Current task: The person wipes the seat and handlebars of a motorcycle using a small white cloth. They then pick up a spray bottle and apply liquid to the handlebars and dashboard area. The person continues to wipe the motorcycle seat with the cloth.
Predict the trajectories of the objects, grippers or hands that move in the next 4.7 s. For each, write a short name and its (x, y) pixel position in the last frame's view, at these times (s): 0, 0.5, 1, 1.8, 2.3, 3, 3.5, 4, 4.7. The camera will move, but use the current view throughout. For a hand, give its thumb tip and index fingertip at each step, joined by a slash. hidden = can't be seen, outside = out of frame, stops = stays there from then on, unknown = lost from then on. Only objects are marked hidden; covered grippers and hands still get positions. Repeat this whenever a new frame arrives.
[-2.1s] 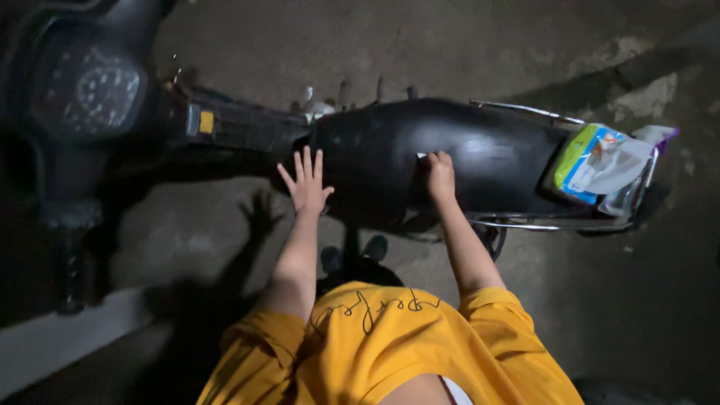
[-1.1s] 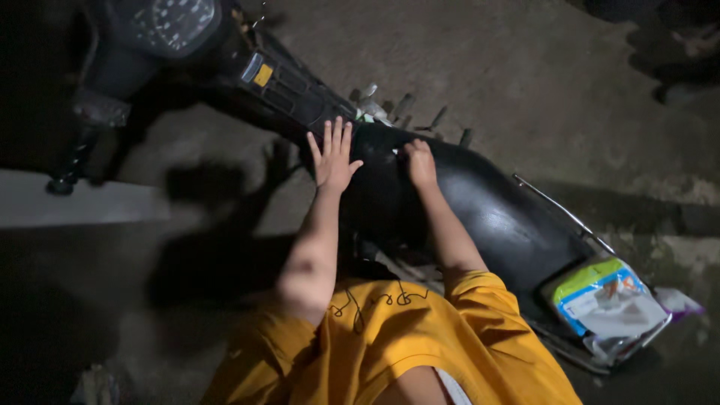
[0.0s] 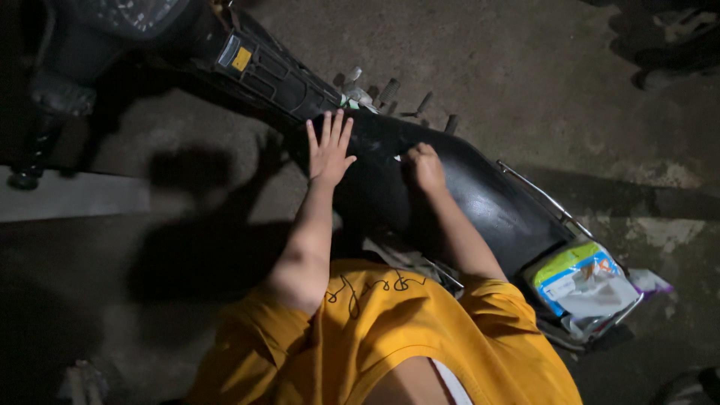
small white cloth: (399, 158) (392, 121) (395, 132) (396, 131) (400, 117) (384, 127) (372, 151) (369, 133) (368, 129)
left hand: (353, 158)/(349, 116) (325, 165)/(312, 126) (340, 156)/(332, 116) (346, 148)/(341, 108) (328, 156)/(316, 118) (328, 160)/(321, 123) (335, 160)/(329, 122) (317, 168)/(306, 133) (314, 168)/(304, 132)
right hand: (412, 162)/(407, 156) (391, 121)/(391, 116) (403, 134)/(405, 131) (405, 136)/(402, 134) (403, 117)/(403, 112) (393, 129)/(389, 127) (388, 158)/(382, 154) (381, 136)/(375, 133) (376, 130)/(375, 128)

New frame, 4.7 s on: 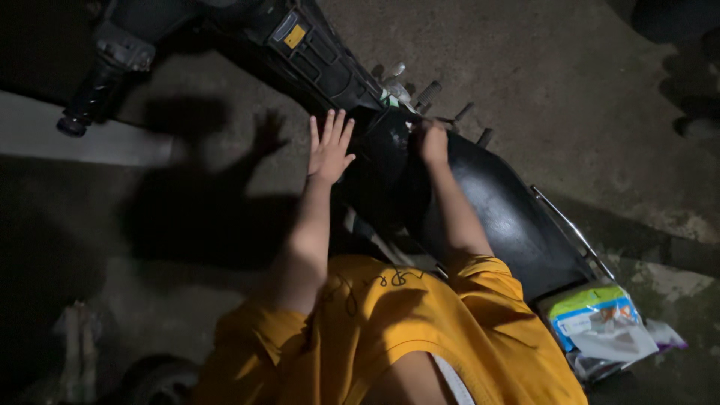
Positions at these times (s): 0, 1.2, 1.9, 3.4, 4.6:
small white cloth: (411, 126) (435, 132) (429, 147) (400, 129) (403, 155)
left hand: (353, 156)/(351, 119) (364, 154)/(371, 115) (359, 152)/(364, 113) (359, 147)/(358, 108) (359, 146)/(362, 107)
right hand: (419, 129)/(418, 127) (436, 137)/(436, 135) (428, 148)/(430, 143) (414, 140)/(406, 131) (412, 166)/(409, 159)

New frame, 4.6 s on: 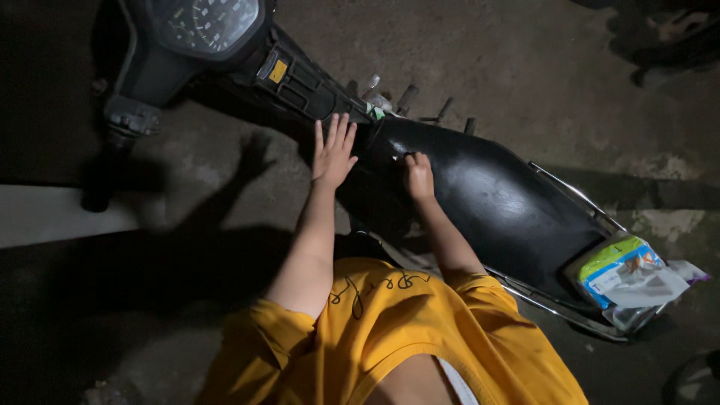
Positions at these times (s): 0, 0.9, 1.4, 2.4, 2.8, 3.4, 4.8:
small white cloth: (397, 159) hidden hidden (404, 110) (418, 112) (417, 138) (407, 150)
left hand: (355, 158)/(352, 122) (343, 156)/(329, 123) (342, 157)/(326, 126) (351, 152)/(346, 116) (350, 158)/(348, 121) (360, 167)/(363, 130) (356, 170)/(361, 135)
right hand: (407, 166)/(404, 161) (391, 116)/(392, 113) (397, 115)/(395, 114) (411, 120)/(408, 114) (421, 118)/(420, 115) (418, 140)/(416, 135) (408, 150)/(405, 147)

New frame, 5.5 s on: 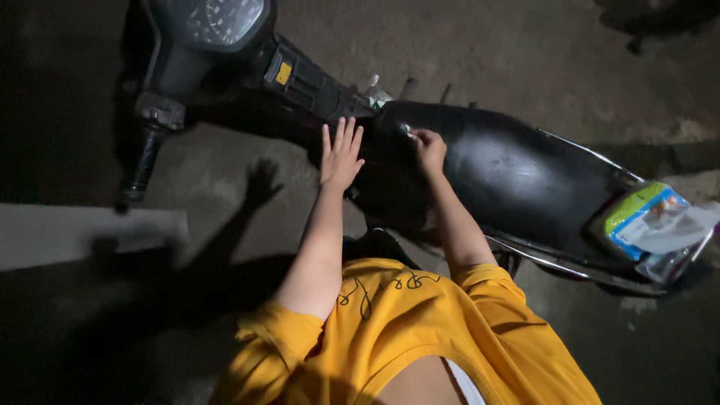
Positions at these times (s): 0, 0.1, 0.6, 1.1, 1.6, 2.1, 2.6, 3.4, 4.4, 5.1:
small white cloth: (407, 132) (406, 133) (393, 128) (393, 126) (393, 125) (393, 123) (393, 125) hidden hidden (440, 125)
left hand: (362, 162)/(359, 126) (361, 161)/(357, 126) (361, 153)/(352, 119) (361, 148)/(348, 117) (359, 148)/(345, 118) (359, 149)/(350, 116) (358, 152)/(349, 119) (369, 144)/(357, 115) (348, 140)/(344, 107) (346, 141)/(351, 108)
right hand: (415, 137)/(415, 132) (413, 138)/(412, 133) (405, 135)/(398, 128) (393, 114)/(394, 114) (399, 114)/(397, 112) (403, 134)/(396, 126) (403, 131)/(398, 124) (407, 121)/(409, 119) (399, 126)/(405, 125) (426, 130)/(426, 130)

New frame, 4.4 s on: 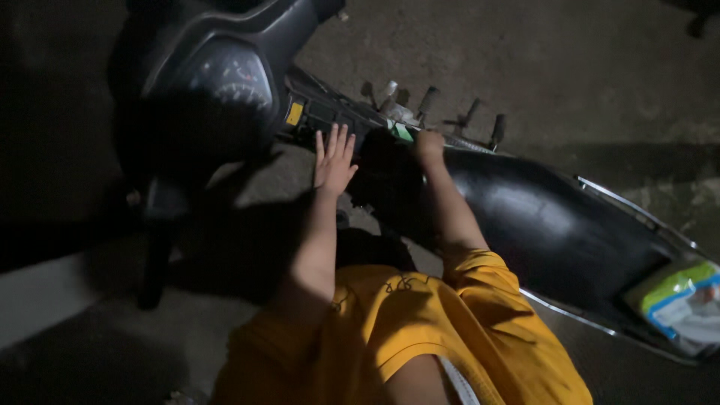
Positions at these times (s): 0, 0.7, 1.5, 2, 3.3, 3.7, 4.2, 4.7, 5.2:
small white cloth: hidden (458, 150) (366, 144) (423, 162) (513, 158) (495, 152) (475, 145) (518, 159) (482, 158)
left hand: (356, 167)/(352, 133) (353, 169)/(360, 135) (339, 167)/(348, 133) (360, 174)/(374, 143) (418, 142)/(432, 111) (414, 139)/(425, 108) (430, 138)/(442, 107) (433, 141)/(450, 111) (418, 137)/(440, 110)
right hand: (413, 143)/(419, 141) (441, 154)/(441, 153) (371, 149)/(370, 141) (422, 169)/(425, 165) (494, 158)/(497, 160) (486, 150)/(489, 150) (462, 152)/(463, 153) (502, 163)/(504, 164) (470, 163)/(471, 159)

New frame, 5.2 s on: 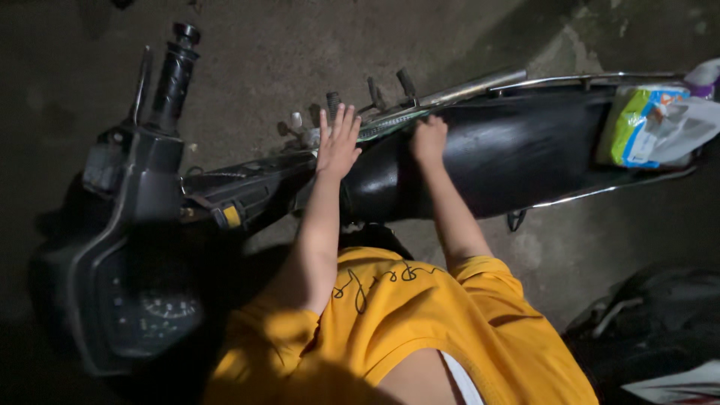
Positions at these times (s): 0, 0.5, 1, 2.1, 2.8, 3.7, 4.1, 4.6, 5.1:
small white cloth: (424, 119) (380, 143) (450, 135) (415, 137) (413, 134) (429, 154) (427, 161) (378, 166) (351, 171)
left hand: (359, 150)/(358, 116) (343, 160)/(344, 125) (340, 165)/(343, 131) (339, 161)/(341, 126) (334, 166)/(336, 132) (335, 168)/(339, 133) (335, 169)/(340, 135) (333, 169)/(337, 134) (330, 167)/(335, 133)
right hand: (418, 131)/(417, 127) (383, 145)/(382, 141) (454, 142)/(456, 137) (426, 147)/(425, 142) (418, 140)/(419, 139) (432, 160)/(434, 157) (429, 172)/(431, 168) (381, 175)/(381, 176) (357, 178)/(357, 177)

